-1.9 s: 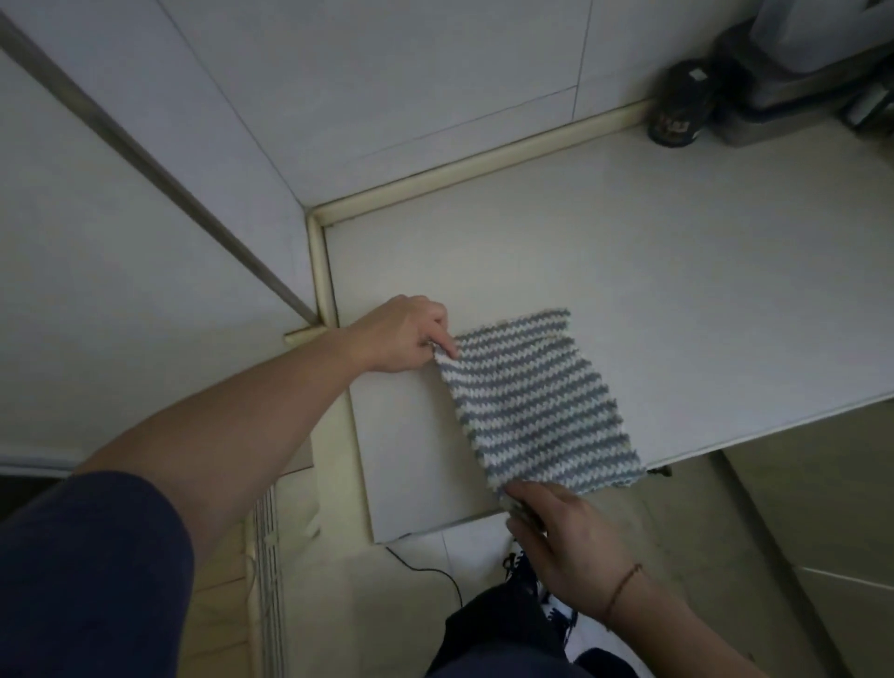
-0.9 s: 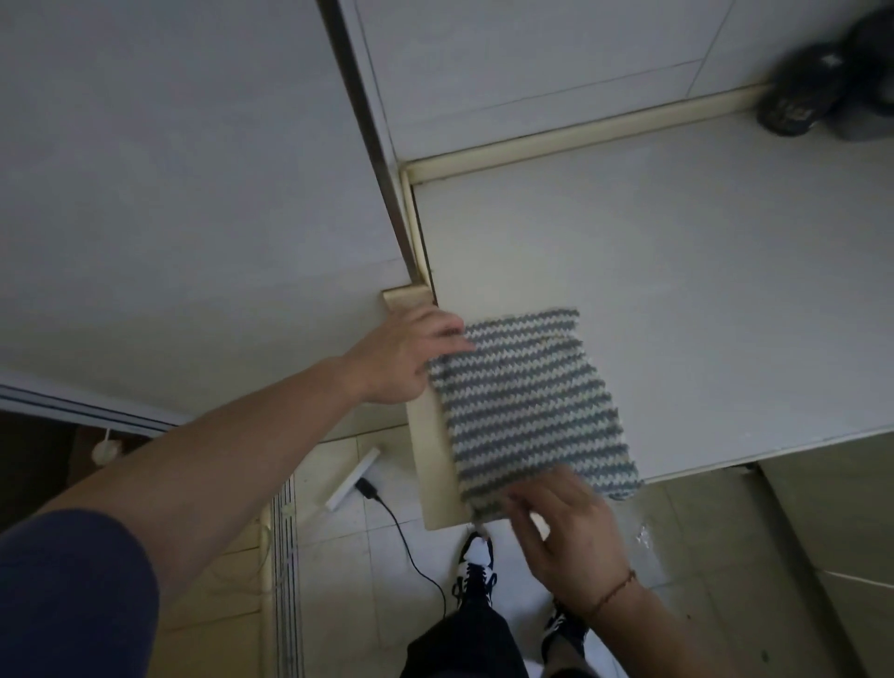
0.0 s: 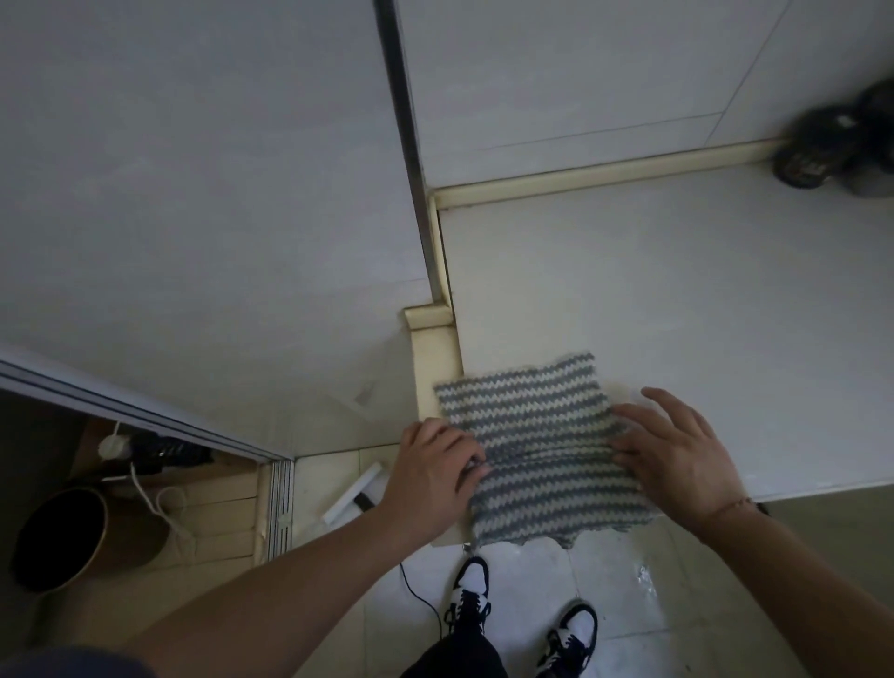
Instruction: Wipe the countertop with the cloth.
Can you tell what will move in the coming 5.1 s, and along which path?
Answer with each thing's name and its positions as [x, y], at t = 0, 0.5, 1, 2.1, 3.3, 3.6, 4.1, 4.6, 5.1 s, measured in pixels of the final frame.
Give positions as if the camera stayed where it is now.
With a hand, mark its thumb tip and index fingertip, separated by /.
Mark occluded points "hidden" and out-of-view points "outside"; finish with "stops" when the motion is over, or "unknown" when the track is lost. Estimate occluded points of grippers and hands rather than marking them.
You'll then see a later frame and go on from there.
grey and white striped cloth: [542, 452] [565, 483] [551, 401] [505, 438] [752, 423] [882, 408] outside outside outside
left hand: [489, 462]/[476, 462] [490, 429]/[493, 434] [479, 410]/[480, 410] [485, 424]/[496, 415] [724, 436]/[714, 402] [859, 415]/[837, 381] outside outside [890, 388]/outside
right hand: [620, 448]/[621, 447] [659, 458]/[647, 466] [642, 455]/[632, 454] [494, 521]/[493, 480] [804, 469]/[796, 454] outside outside outside outside

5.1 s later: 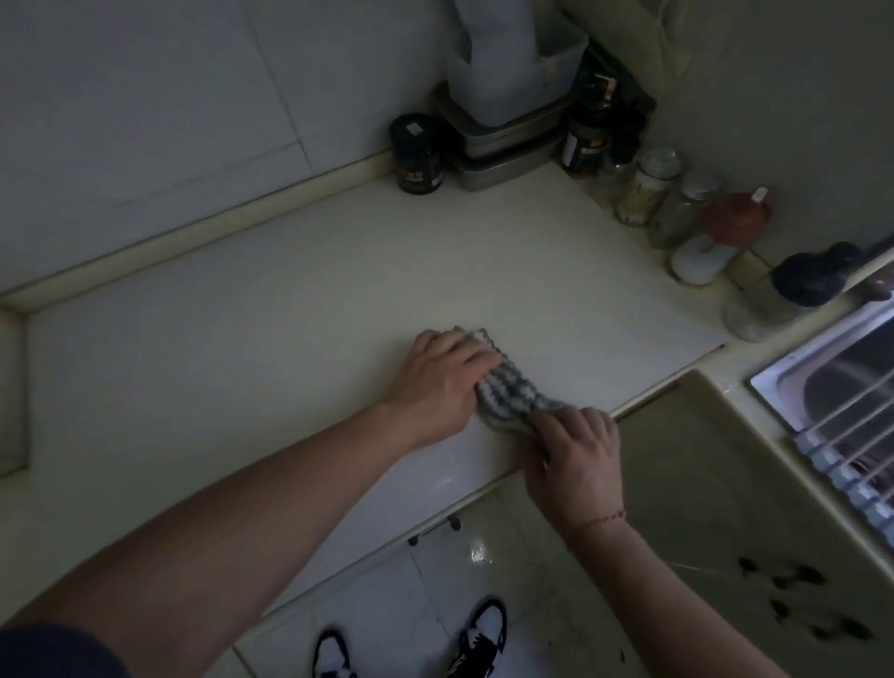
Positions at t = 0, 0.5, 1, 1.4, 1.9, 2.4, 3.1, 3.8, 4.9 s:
grey and white striped cloth: [506, 387] [201, 549] [29, 638] outside outside outside hidden hidden hidden
left hand: [468, 392]/[490, 365] [160, 559]/[200, 540] outside/[40, 613] outside outside/[14, 638] outside outside outside outside
right hand: [531, 432]/[536, 423] [224, 637]/[229, 622] outside outside outside outside/[421, 589] outside outside outside

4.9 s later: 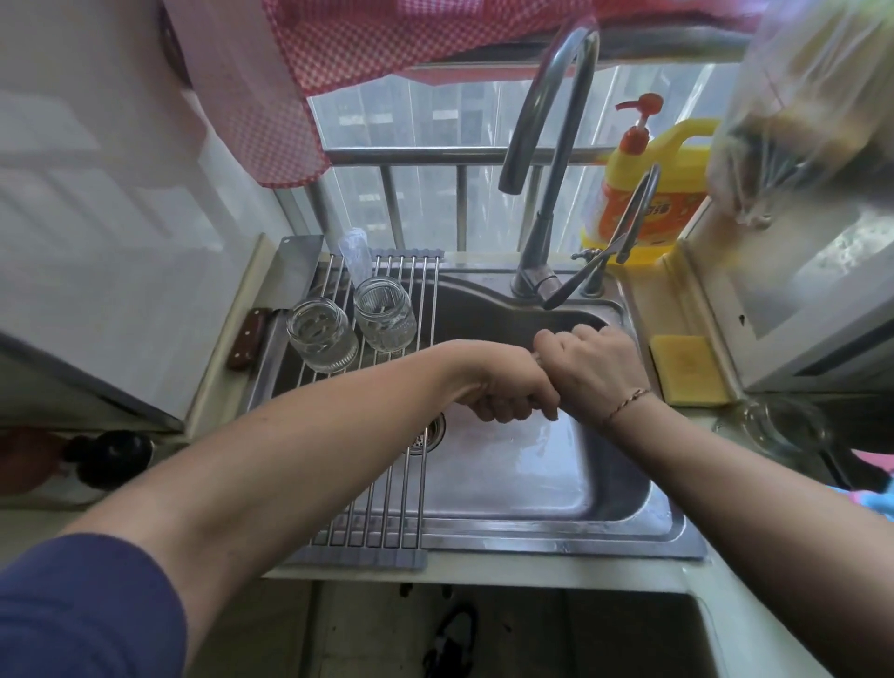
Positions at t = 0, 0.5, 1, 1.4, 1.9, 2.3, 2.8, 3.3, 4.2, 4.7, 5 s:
grey and white striped cloth: hidden hidden hidden [522, 394] [539, 421] [557, 448] [691, 567] outside outside outside [807, 630]
left hand: [545, 417]/[531, 393] [505, 396]/[508, 401] [493, 418]/[493, 418] [503, 420]/[496, 412] [539, 484]/[541, 484] [538, 454]/[538, 420] [674, 561]/[680, 565] outside outside [839, 665]/[853, 657] outside
right hand: [552, 354]/[560, 359] [539, 400]/[543, 404] [534, 461]/[536, 456] [542, 435]/[537, 373] [571, 478]/[560, 481] [553, 484]/[554, 455] [704, 601]/[712, 548] outside outside outside outside/[889, 671]

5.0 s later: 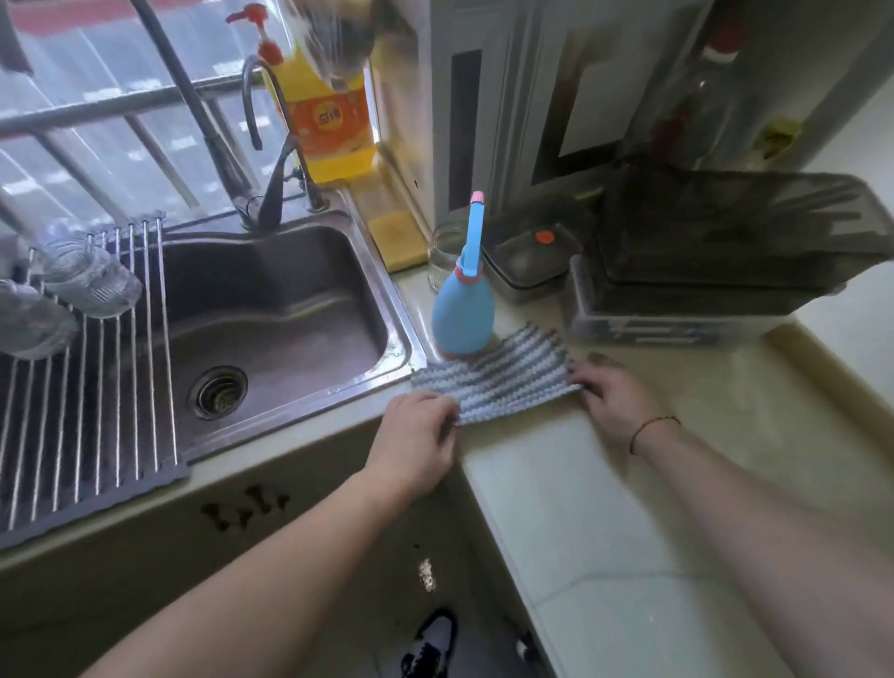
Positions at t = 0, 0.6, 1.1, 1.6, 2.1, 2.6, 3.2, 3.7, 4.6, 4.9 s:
grey and white striped cloth: [497, 382] [534, 444] [614, 563] [649, 615] outside outside outside outside outside outside
left hand: [449, 434]/[452, 430] [463, 534]/[476, 522] outside outside outside outside outside outside outside outside
right hand: [580, 396]/[565, 388] [635, 459]/[600, 429] [740, 576]/[690, 520] [782, 627]/[731, 561] outside outside outside outside outside outside

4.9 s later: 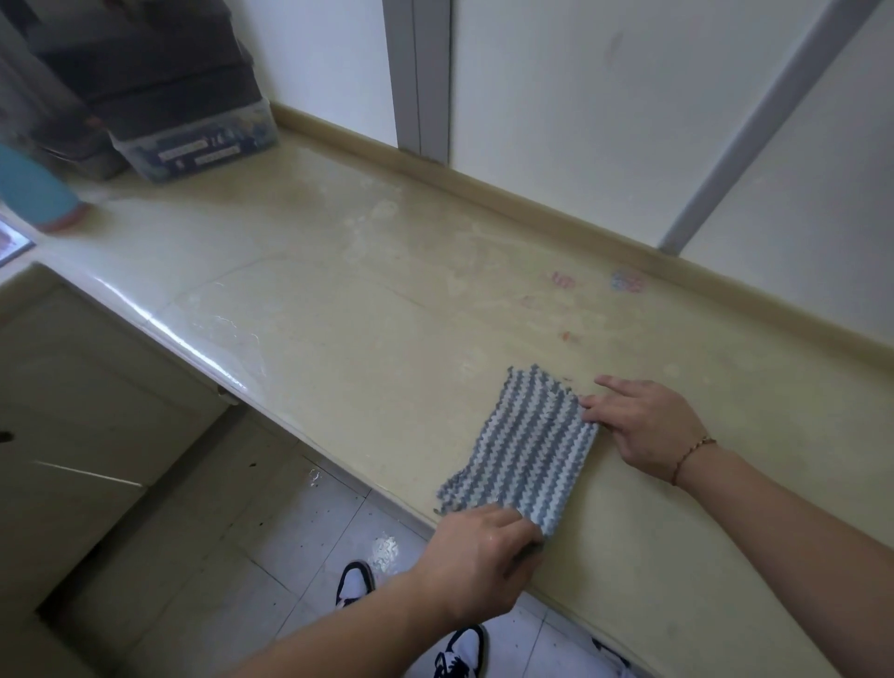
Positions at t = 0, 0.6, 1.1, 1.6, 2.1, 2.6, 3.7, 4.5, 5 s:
grey and white striped cloth: [524, 452] [526, 454] [561, 474] [536, 450] [485, 405] [436, 393] [99, 265] outside hidden
left hand: [538, 547]/[536, 551] [543, 548]/[545, 552] [580, 578]/[581, 579] [483, 454]/[491, 470] [437, 407]/[459, 402] [428, 371]/[420, 351] [98, 329]/[63, 270] outside outside
right hand: [611, 421]/[587, 426] [608, 427]/[587, 425] [646, 440]/[624, 446] [605, 405]/[600, 407] [516, 334]/[519, 340] [456, 368]/[436, 359] [56, 258]/[112, 268] outside outside

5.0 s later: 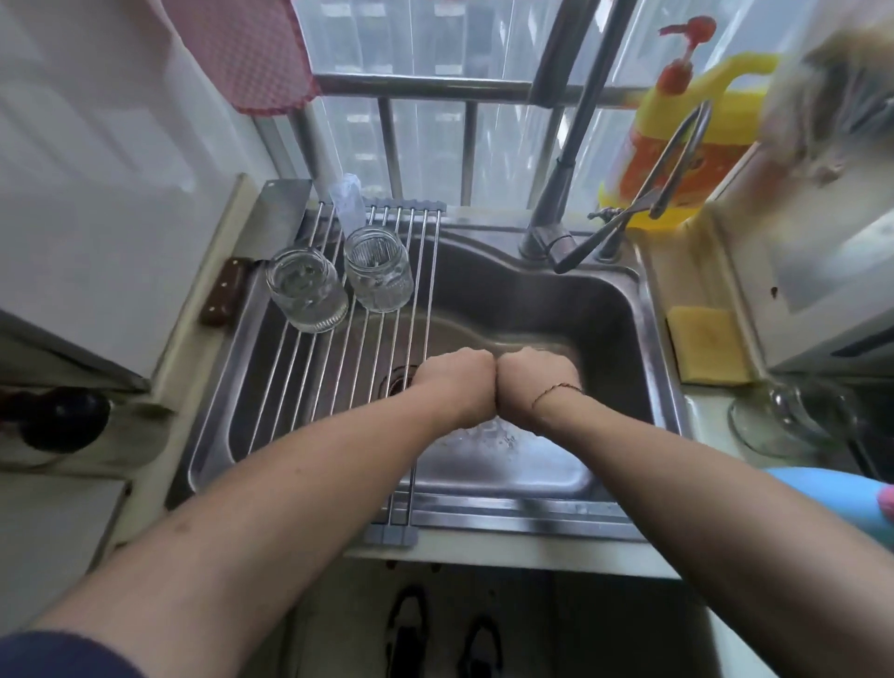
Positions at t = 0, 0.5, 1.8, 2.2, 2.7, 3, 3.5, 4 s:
grey and white striped cloth: hidden hidden hidden [493, 408] [569, 489] [741, 676] outside outside
left hand: [477, 388]/[483, 390] [502, 448]/[490, 426] [488, 419]/[486, 425] [488, 432]/[491, 419] [532, 464]/[548, 457] [716, 672]/[743, 615] outside outside
right hand: [517, 386]/[510, 397] [517, 390]/[517, 401] [514, 399]/[508, 407] [503, 422]/[508, 407] [589, 483]/[591, 493] [784, 651]/outside outside outside

